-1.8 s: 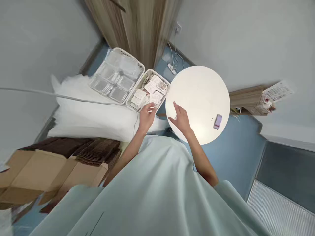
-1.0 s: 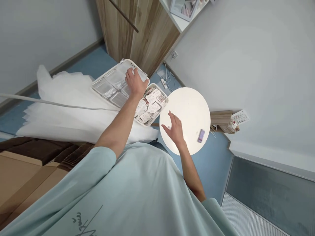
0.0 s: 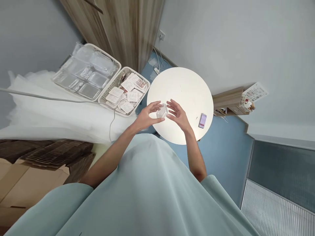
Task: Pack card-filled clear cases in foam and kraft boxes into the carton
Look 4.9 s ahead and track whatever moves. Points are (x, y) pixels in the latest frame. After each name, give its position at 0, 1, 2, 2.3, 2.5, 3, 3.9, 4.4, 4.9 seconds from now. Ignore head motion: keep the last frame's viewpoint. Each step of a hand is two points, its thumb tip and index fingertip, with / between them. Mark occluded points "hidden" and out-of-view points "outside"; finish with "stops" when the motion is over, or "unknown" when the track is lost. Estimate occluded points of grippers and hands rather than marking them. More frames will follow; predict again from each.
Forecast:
clear hinged plastic case: (162, 111) (185, 130) (185, 130) (184, 127) (184, 124) (185, 123) (164, 124) (154, 124) (157, 122)
left hand: (166, 119)/(163, 101) (186, 139)/(181, 122) (186, 139)/(180, 123) (182, 135)/(178, 114) (181, 132)/(175, 109) (181, 124)/(174, 110) (162, 128)/(154, 113) (152, 128)/(141, 116) (155, 126)/(146, 114)
right hand: (165, 114)/(168, 97) (186, 136)/(182, 121) (185, 136)/(182, 121) (185, 133)/(185, 119) (189, 128)/(189, 114) (187, 121)/(186, 123) (170, 113)/(169, 115) (162, 120)/(163, 116) (168, 120)/(169, 118)

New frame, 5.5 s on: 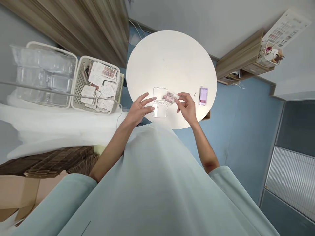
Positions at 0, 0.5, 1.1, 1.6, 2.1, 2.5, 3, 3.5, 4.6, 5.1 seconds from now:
clear hinged plastic case: (159, 103) (161, 103) (160, 104) (159, 108) (159, 110) (159, 109) (159, 110) (157, 107) (145, 109) (147, 109)
small card of pink press-on nails: (170, 98) (162, 109) (160, 113) (159, 116) (158, 112) (159, 109) (158, 112) (157, 108) (145, 108) (147, 109)
left hand: (155, 108)/(150, 92) (157, 109)/(151, 92) (155, 110)/(150, 93) (153, 113)/(151, 98) (150, 108)/(148, 95) (152, 108)/(148, 92) (151, 107)/(148, 94) (153, 112)/(150, 105) (145, 112)/(140, 111) (144, 113)/(144, 110)
right hand: (175, 99)/(177, 96) (167, 107)/(166, 105) (165, 109)/(162, 106) (165, 88)/(166, 93) (167, 103)/(166, 102) (164, 116)/(171, 110) (163, 115)/(168, 111) (160, 112)/(167, 110) (148, 113)/(151, 112) (152, 113)/(152, 111)

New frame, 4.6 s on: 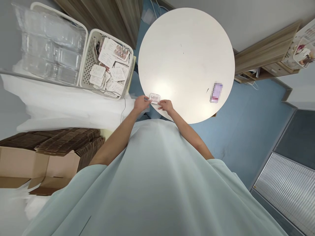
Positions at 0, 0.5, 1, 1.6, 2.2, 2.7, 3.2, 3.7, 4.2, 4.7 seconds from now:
white foam wrapping sheet: hidden hidden hidden hidden hidden (100, 110) (80, 74) (159, 79) (190, 86) (194, 85)
left hand: (153, 102)/(149, 99) (152, 103)/(152, 100) (148, 103)/(149, 98) (107, 113)/(98, 109) (97, 106)/(84, 104) (92, 111)/(84, 106) (115, 113)/(116, 102) (155, 89)/(153, 89) (184, 92)/(178, 93) (183, 94)/(182, 89)
right hand: (157, 103)/(160, 102) (160, 104)/(160, 102) (159, 100)/(159, 99) (122, 105)/(122, 103) (115, 114)/(115, 113) (109, 110)/(110, 109) (92, 91)/(104, 88) (158, 92)/(160, 93) (190, 96)/(186, 98) (194, 94)/(193, 97)

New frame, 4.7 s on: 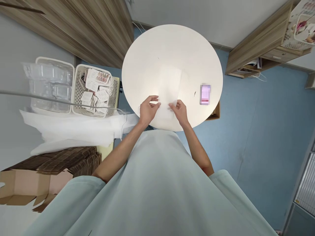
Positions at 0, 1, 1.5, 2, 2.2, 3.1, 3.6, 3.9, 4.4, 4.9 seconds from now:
clear hinged plastic case: (141, 110) (141, 110) (141, 110) (141, 110) (141, 110) hidden hidden (145, 112) (160, 110) (166, 112)
white foam wrapping sheet: (169, 93) (162, 99) (160, 103) (154, 105) (154, 105) (162, 103) (162, 105) (167, 107) (171, 107) (172, 109)
left hand: (160, 103)/(158, 98) (159, 106)/(159, 106) (159, 109)/(158, 110) (160, 112)/(160, 113) (160, 112)/(160, 113) (147, 109)/(148, 105) (146, 110)/(147, 104) (145, 116)/(147, 107) (158, 115)/(161, 107) (166, 117)/(168, 110)
right hand: (169, 102)/(172, 105) (166, 103)/(162, 106) (155, 109)/(159, 109) (156, 110)/(161, 111) (157, 110)/(161, 110) (172, 108)/(174, 110) (173, 109)/(175, 112) (178, 108)/(179, 110) (178, 114)/(182, 113) (182, 118)/(184, 116)

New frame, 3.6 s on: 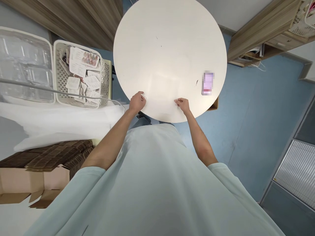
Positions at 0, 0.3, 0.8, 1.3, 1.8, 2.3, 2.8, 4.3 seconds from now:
clear hinged plastic case: hidden (143, 102) (159, 100) (166, 103) (167, 102) hidden hidden hidden
white foam wrapping sheet: (161, 95) (167, 97) (171, 97) (172, 99) (171, 100) (166, 96) stops
left hand: (144, 100)/(144, 93) (143, 106)/(144, 97) (157, 105)/(160, 97) (166, 107)/(168, 100) (169, 109)/(168, 98) (161, 100)/(161, 102) (158, 101)/(159, 101) (160, 110)/(166, 104)
right hand: (173, 99)/(176, 102) (178, 99)/(180, 100) (178, 105)/(182, 103) (182, 109)/(184, 107) (179, 108)/(178, 108) (161, 104)/(161, 106) (165, 105)/(166, 105) (168, 105)/(168, 108)

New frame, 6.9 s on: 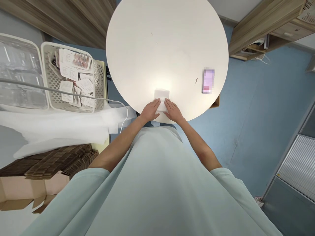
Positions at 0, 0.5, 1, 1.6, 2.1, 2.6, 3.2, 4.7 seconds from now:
white foam wrapping sheet: (161, 100) (162, 96) (161, 94) (157, 97) (140, 98) (138, 98) stops
left hand: (159, 113)/(162, 100) (161, 101)/(158, 99) (160, 98)/(156, 97) (154, 104)/(152, 98) (137, 106)/(138, 101) (140, 108)/(141, 104) (132, 114)/(132, 114) (67, 176)/(72, 169)
right hand: (164, 111)/(163, 101) (166, 100)/(165, 98) (164, 94)/(164, 86) (159, 102)/(162, 100) (143, 101)/(145, 99) (154, 108)/(157, 107) (153, 108)/(155, 107) (54, 181)/(58, 176)

